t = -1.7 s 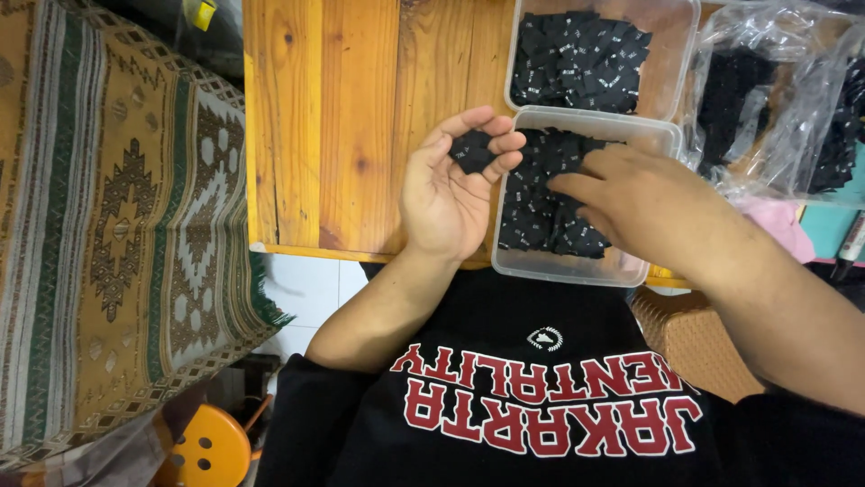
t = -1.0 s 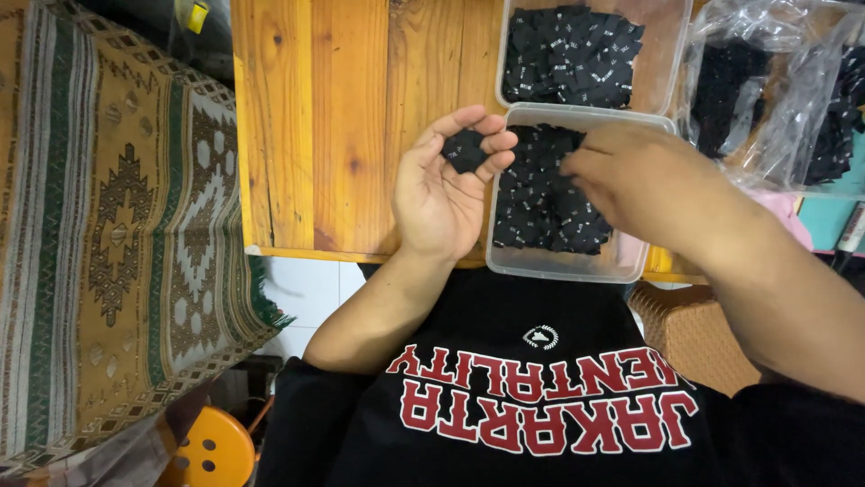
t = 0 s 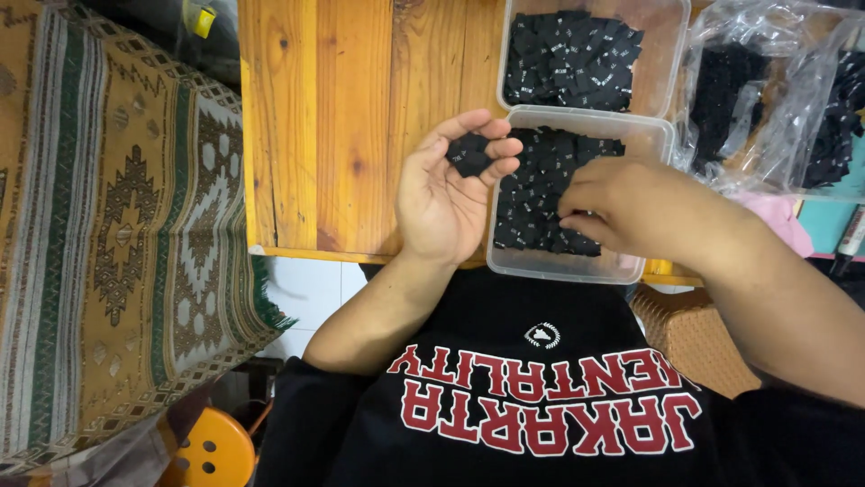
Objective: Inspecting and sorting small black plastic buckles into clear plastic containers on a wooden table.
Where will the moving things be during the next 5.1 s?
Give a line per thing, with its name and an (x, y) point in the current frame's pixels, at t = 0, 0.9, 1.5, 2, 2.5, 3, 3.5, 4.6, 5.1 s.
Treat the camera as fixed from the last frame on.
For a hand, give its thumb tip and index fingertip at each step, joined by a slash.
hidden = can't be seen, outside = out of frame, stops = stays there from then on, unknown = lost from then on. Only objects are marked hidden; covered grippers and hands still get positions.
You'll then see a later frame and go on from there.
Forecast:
bunch of small black pieces: (469, 154) (487, 171) (523, 196) (530, 195) (511, 181) (495, 178) (487, 176) (503, 101) (531, 109)
left hand: (442, 142)/(485, 117) (479, 159)/(506, 135) (526, 186)/(554, 169) (561, 192)/(560, 184) (512, 164)/(504, 170) (489, 162)/(513, 140) (464, 156)/(505, 128) (473, 69)/(531, 49) (501, 77)/(562, 59)
right hand: (568, 224)/(566, 223) (570, 222)/(573, 216) (575, 204)/(567, 193) (576, 204)/(571, 191) (600, 206)/(592, 193) (570, 232)/(570, 201) (536, 196)/(542, 189) (633, 215)/(646, 204) (653, 204)/(665, 196)

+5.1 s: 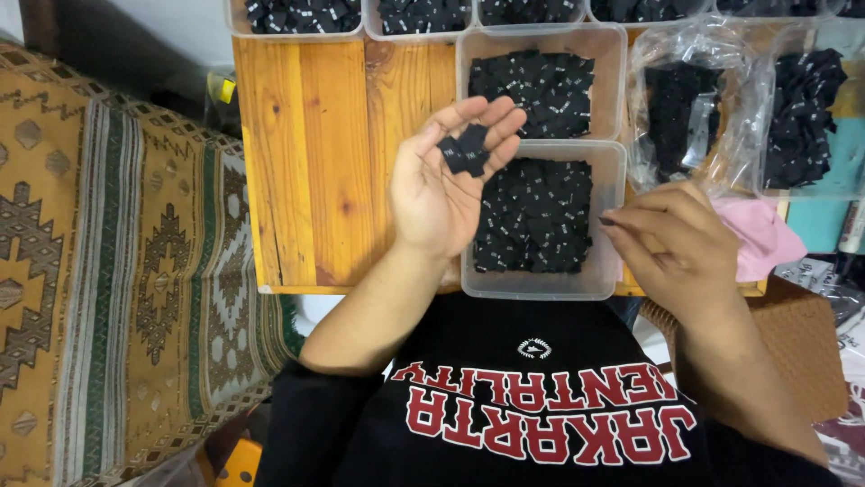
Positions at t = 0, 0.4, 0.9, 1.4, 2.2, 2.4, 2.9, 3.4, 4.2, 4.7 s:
bunch of small black pieces: (465, 150) (481, 199) (493, 208) (487, 219) (495, 232) (497, 229) (513, 224) (506, 226) (489, 228) (486, 230)
left hand: (434, 127)/(485, 106) (480, 209)/(500, 160) (502, 214)/(505, 167) (496, 220)/(499, 180) (515, 228)/(511, 182) (505, 223)/(509, 184) (509, 220)/(516, 193) (508, 225)/(512, 174) (496, 229)/(498, 166) (485, 239)/(481, 159)
right hand: (602, 222)/(609, 214) (546, 246)/(549, 217) (510, 224)/(515, 213) (571, 215)/(559, 187) (541, 206)/(545, 203) (572, 191)/(553, 189) (551, 197)/(531, 189) (528, 203)/(530, 193) (560, 184)/(559, 184) (505, 235)/(515, 203)

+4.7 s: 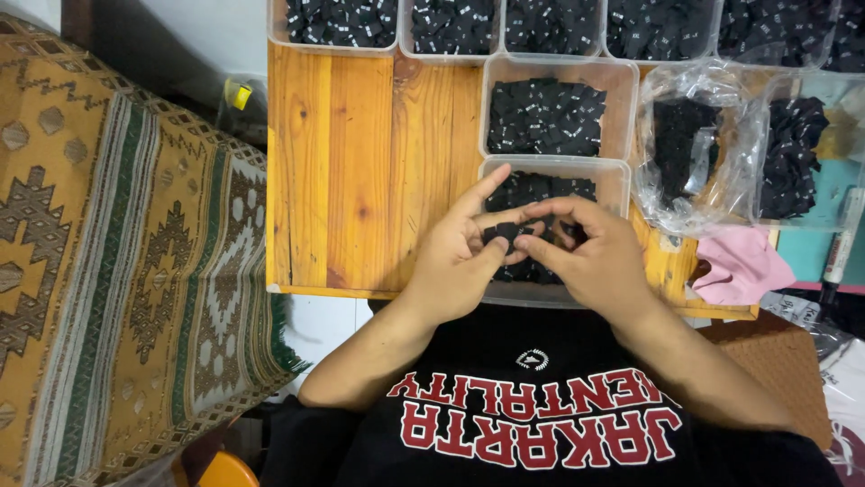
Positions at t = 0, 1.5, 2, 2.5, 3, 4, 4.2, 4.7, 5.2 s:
bunch of small black pieces: (506, 235) (503, 232) (501, 236) (500, 231) (508, 218) (508, 221) (517, 219) (519, 217) (511, 222)
left hand: (506, 243)/(506, 168) (508, 239)/(511, 179) (528, 238)/(512, 179) (500, 234)/(508, 179) (504, 220)/(503, 170) (501, 218)/(502, 178) (507, 216)/(508, 178) (512, 219)/(512, 180) (500, 224)/(505, 178)
right hand: (522, 242)/(534, 212) (591, 215)/(597, 207) (531, 224)/(537, 212) (583, 213)/(583, 197) (505, 251)/(515, 239) (557, 214)/(551, 225) (529, 226)/(527, 225) (540, 223)/(546, 228) (554, 218)/(557, 200)

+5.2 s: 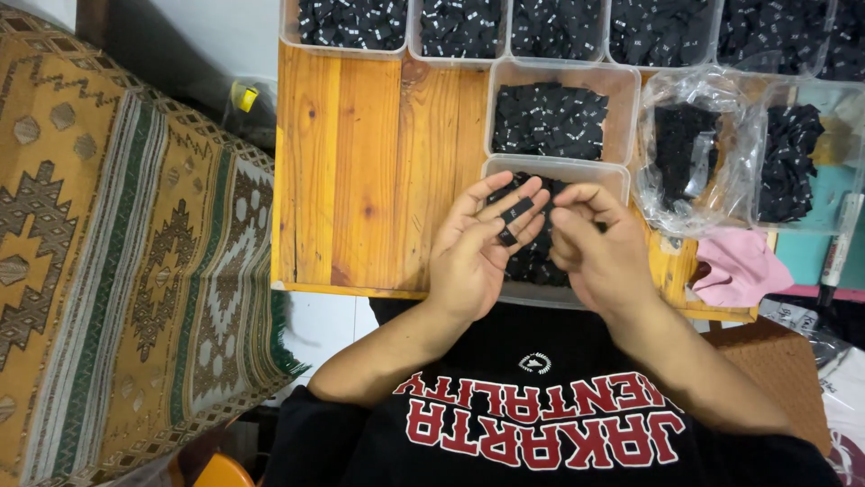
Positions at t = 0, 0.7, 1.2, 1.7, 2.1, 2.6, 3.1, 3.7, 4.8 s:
bunch of small black pieces: (514, 221) (577, 228) (555, 238) (601, 221) (621, 164) (594, 117) (660, 98) (591, 108) hidden
left hand: (503, 222)/(508, 178) (510, 237)/(507, 167) (518, 233)/(528, 169) (446, 151)/(480, 126) (420, 72)/(433, 85) (465, 103)/(463, 114) (464, 99)/(463, 107) (466, 97)/(464, 105) (482, 118)/(487, 124)
right hand: (555, 217)/(559, 200) (570, 230)/(582, 214) (519, 235)/(526, 240) (597, 220)/(604, 193) (617, 121)/(612, 144) (580, 67)/(585, 107) (666, 30)/(653, 83) (578, 59)/(584, 99) (539, 219)/(528, 201)

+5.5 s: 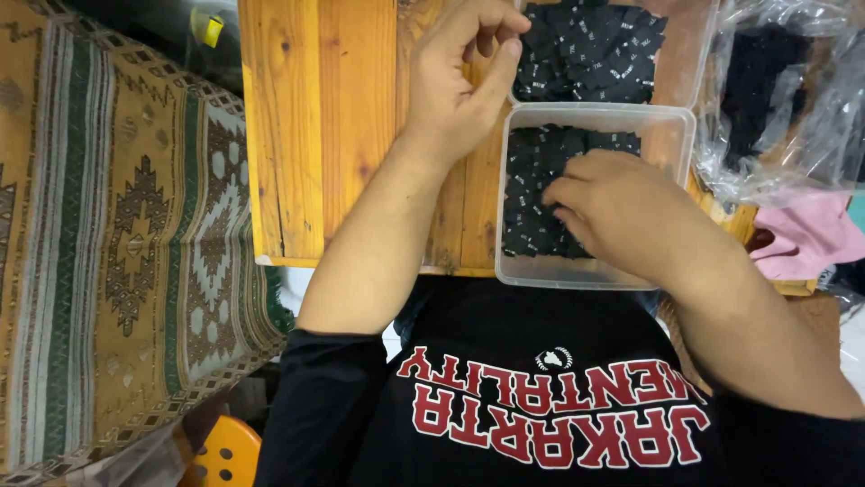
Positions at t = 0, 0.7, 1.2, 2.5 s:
left hand: (511, 37)/(522, 32) (516, 49)/(529, 51) (575, 160)/(562, 145) (521, 45)/(521, 18)
right hand: (560, 213)/(551, 203) (535, 207)/(547, 209) (575, 138)/(581, 149) (559, 244)/(559, 243)

